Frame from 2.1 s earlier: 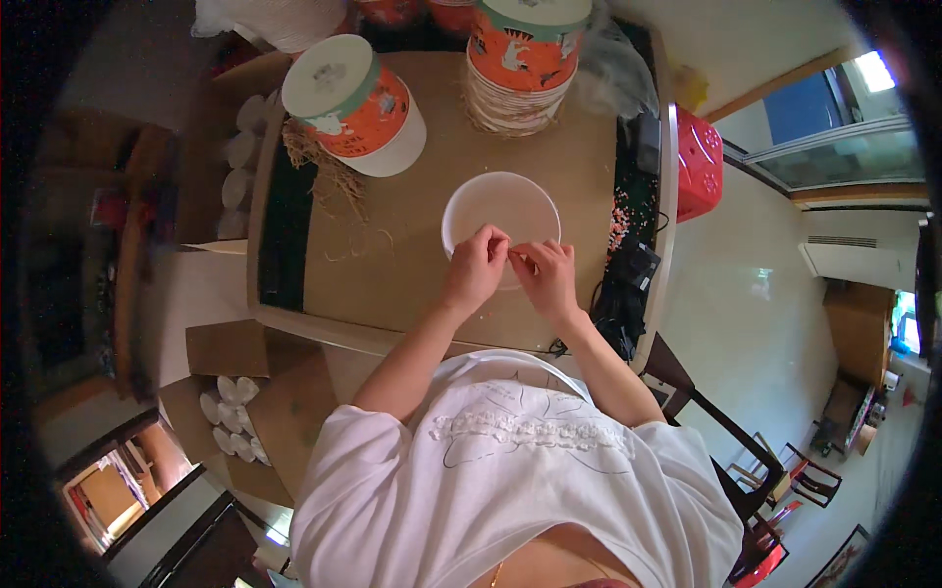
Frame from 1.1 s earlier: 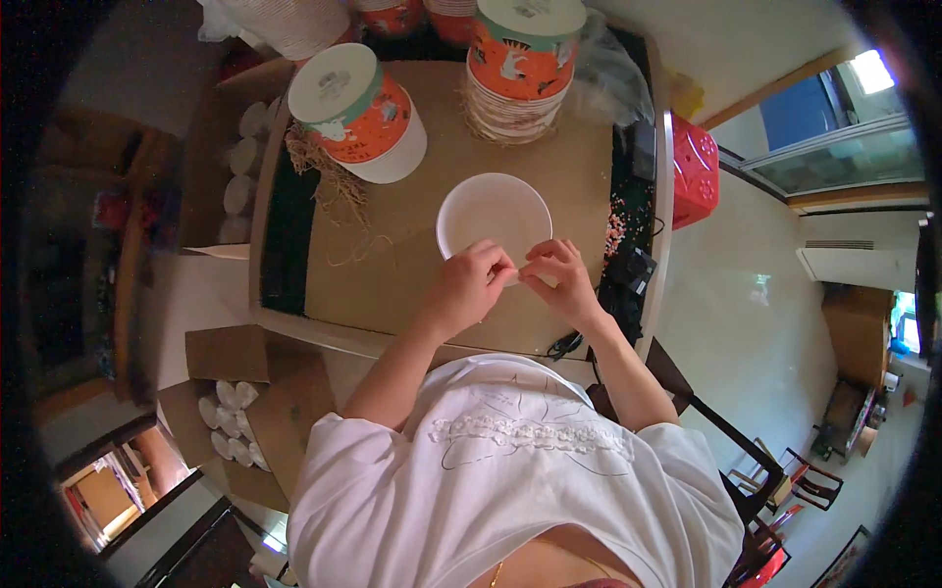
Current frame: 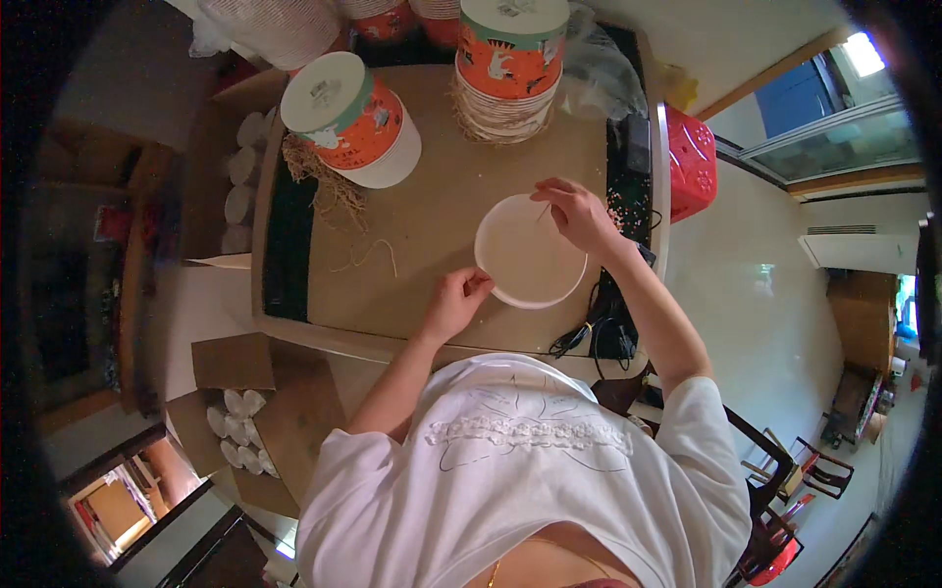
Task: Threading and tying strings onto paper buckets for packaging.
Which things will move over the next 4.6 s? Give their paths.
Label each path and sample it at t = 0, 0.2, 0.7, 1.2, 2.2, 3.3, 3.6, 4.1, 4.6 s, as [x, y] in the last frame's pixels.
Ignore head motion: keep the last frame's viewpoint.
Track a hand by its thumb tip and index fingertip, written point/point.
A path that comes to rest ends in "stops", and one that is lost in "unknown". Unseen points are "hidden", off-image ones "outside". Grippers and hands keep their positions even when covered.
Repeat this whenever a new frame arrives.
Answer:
orange paper bucket: [531, 251] [528, 252] [524, 257] [521, 294] [535, 229] [535, 229] [529, 219] [515, 219] [519, 219]
piece of twine: [542, 213] [547, 212] [534, 223] [506, 193] [507, 265] [553, 308] [552, 297] [531, 243] [526, 248]
left hand: [489, 283]/[486, 280] [486, 286]/[483, 284] [497, 220]/[494, 218] [502, 137]/[494, 137] [496, 277]/[508, 280] [534, 272]/[537, 251] [545, 274]/[555, 260] [523, 245]/[524, 236] [530, 245]/[532, 238]
right hand: [557, 210]/[542, 202] [577, 218]/[564, 207] [569, 246]/[567, 220] [551, 248]/[534, 234] [526, 322]/[515, 306] [576, 314]/[578, 304] [579, 287]/[577, 283] [546, 243]/[544, 242] [545, 256]/[544, 248]

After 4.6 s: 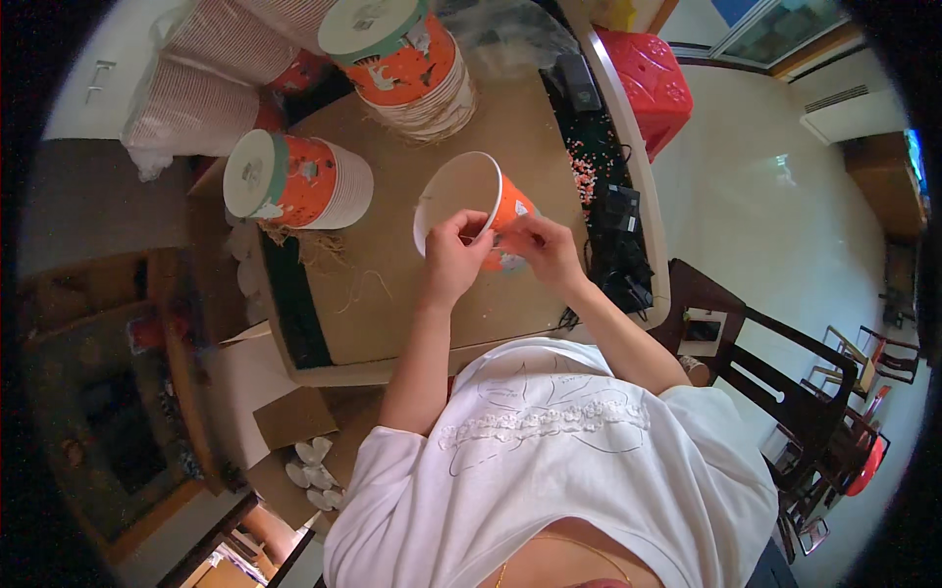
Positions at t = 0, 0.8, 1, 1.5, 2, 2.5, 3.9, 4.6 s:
piece of twine: [496, 232] [510, 235] [513, 236] [520, 238] [516, 221] [514, 223] [516, 232] [505, 230]
left hand: [490, 231]/[490, 223] [503, 240]/[509, 228] [515, 246]/[519, 236] [507, 225]/[506, 225] [511, 224]/[510, 218] [512, 235]/[512, 228] [513, 236]/[513, 236] [502, 233]/[505, 234]
right hand: [510, 236]/[507, 228] [516, 237]/[518, 239] [522, 248]/[526, 254] [538, 239]/[533, 232] [521, 227]/[522, 221] [523, 222]/[522, 218] [524, 233]/[520, 228] [518, 244]/[508, 232]

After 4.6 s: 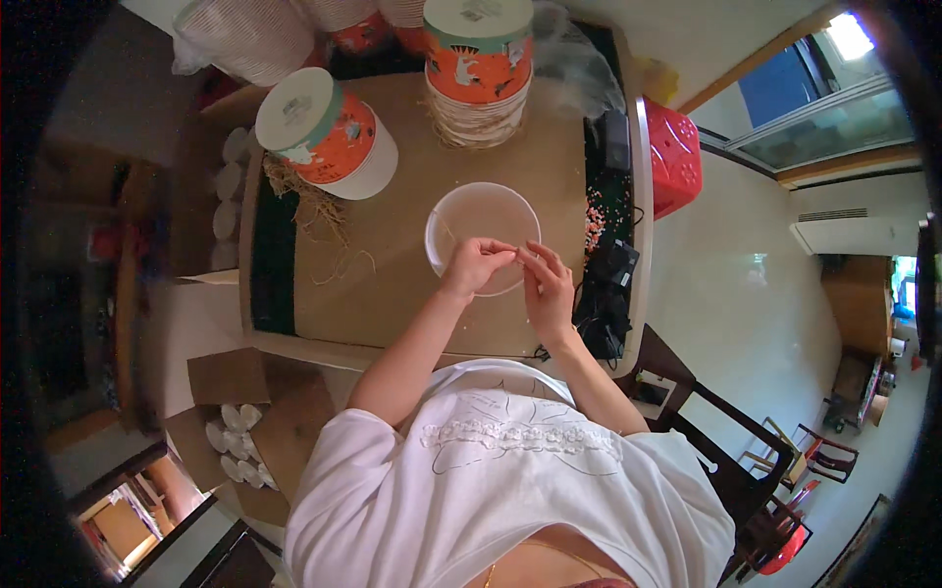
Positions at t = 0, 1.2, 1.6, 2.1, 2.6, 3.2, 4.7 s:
orange paper bucket: [483, 231] [481, 243] [481, 256] [483, 242] [492, 276] [497, 280] [470, 29]
left hand: [514, 254]/[516, 256] [501, 241]/[502, 241] [493, 232]/[494, 235] [511, 250]/[507, 246] [506, 269]/[504, 270] [439, 248]/[439, 231] [276, 96]/[268, 83]
right hand: [526, 269]/[521, 255] [515, 259]/[518, 255] [518, 262]/[518, 260] [525, 261]/[527, 255] [542, 271]/[546, 265] [549, 247]/[549, 239] [528, 154]/[523, 124]

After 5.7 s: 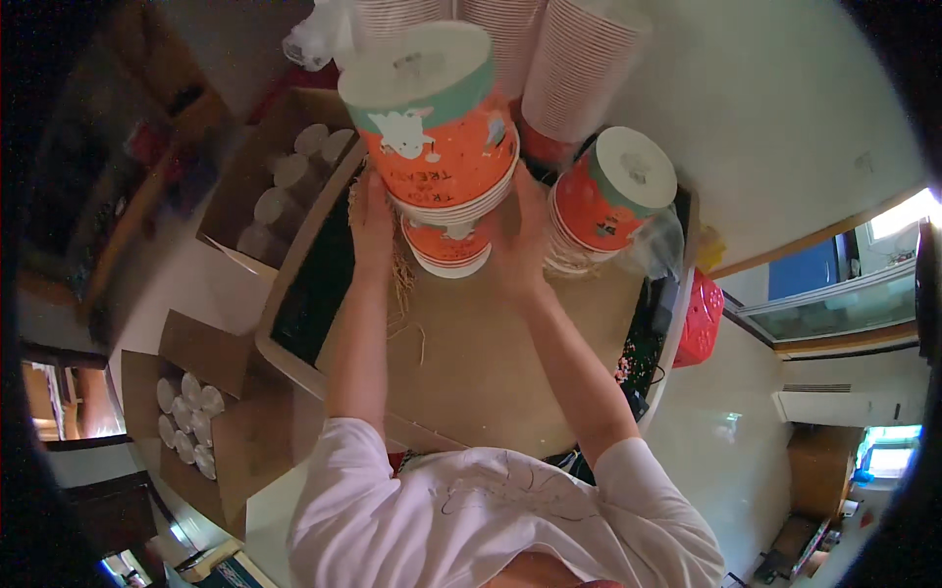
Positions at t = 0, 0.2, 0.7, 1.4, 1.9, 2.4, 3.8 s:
orange paper bucket: [431, 118] [481, 99] [516, 374] [503, 336] [506, 320] [509, 288] [509, 286]
orange paper bucket: hidden hidden [559, 404] [640, 356] [635, 327] [680, 307] [599, 415]
left hand: [374, 175]/[382, 161] [379, 201]/[386, 176] [457, 371]/[451, 339] [465, 327]/[458, 310] [456, 296]/[448, 292] [453, 272]/[447, 265] [371, 370]/[367, 373]
right hand: [493, 212]/[518, 165] [585, 204]/[605, 177] [586, 363]/[589, 353] [681, 308]/[686, 307] [677, 310]/[681, 301] [723, 292]/[726, 286] [639, 408]/[642, 409]

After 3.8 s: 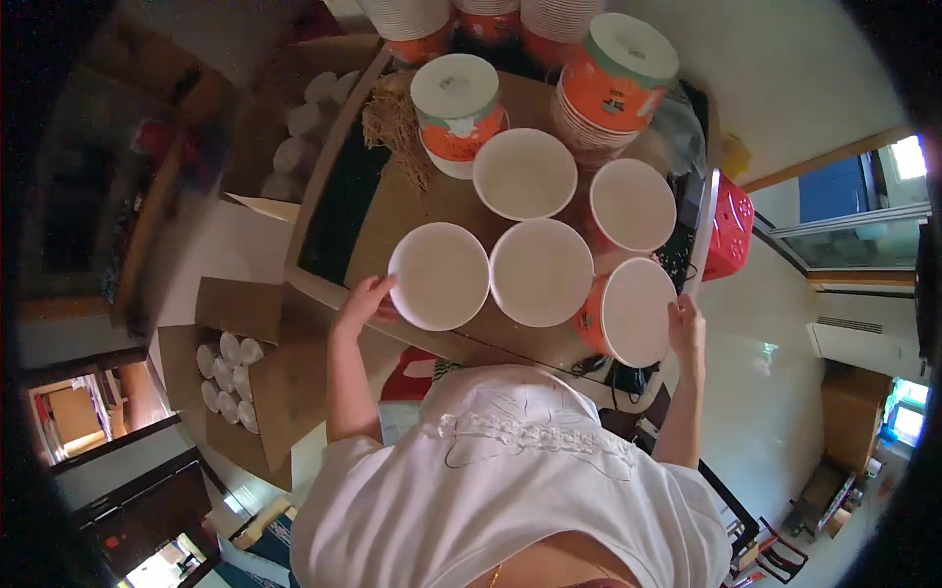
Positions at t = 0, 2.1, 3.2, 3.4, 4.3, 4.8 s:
orange paper bucket: [437, 276] [399, 246] stops
orange paper bucket: [633, 312] [610, 294] stops
left hand: [396, 278]/[393, 283] [596, 365]/[600, 359] [629, 341]/[623, 356] [625, 341]/[619, 352] [626, 339]/[617, 356] [622, 346]/[615, 351]
right hand: [674, 304]/[677, 306] [643, 371]/[637, 368] [637, 361]/[640, 356] [634, 360]/[637, 355] [628, 358]/[630, 355] [624, 355]/[624, 352]

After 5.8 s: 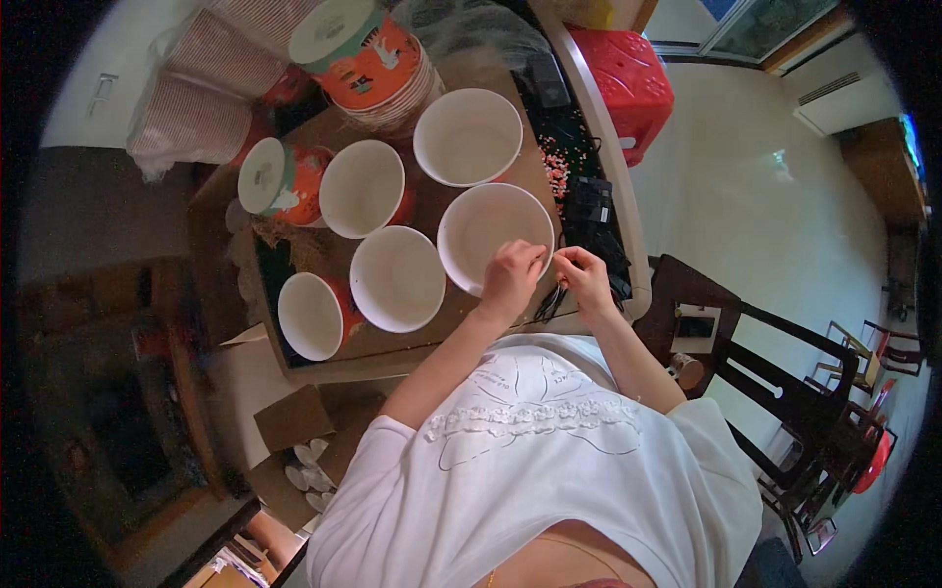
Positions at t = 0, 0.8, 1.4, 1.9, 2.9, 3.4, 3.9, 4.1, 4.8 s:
piece of twine: [552, 256] [544, 252] [538, 250] [536, 247] [546, 245] [538, 248] stops
left hand: [540, 261]/[543, 252] [535, 246]/[539, 248] [542, 264]/[538, 261] [537, 255]/[533, 251] [532, 253]/[534, 256] [533, 277]/[542, 262] [533, 280]/[541, 269] [535, 280]/[543, 271] [525, 252]/[528, 257]
right hand: [555, 256]/[553, 259] [538, 274]/[529, 262] [542, 237]/[544, 237] [544, 248]/[543, 243] [562, 252]/[556, 240] [531, 242]/[546, 254] [536, 250]/[549, 261] [533, 257]/[549, 267] [544, 261]/[541, 249]

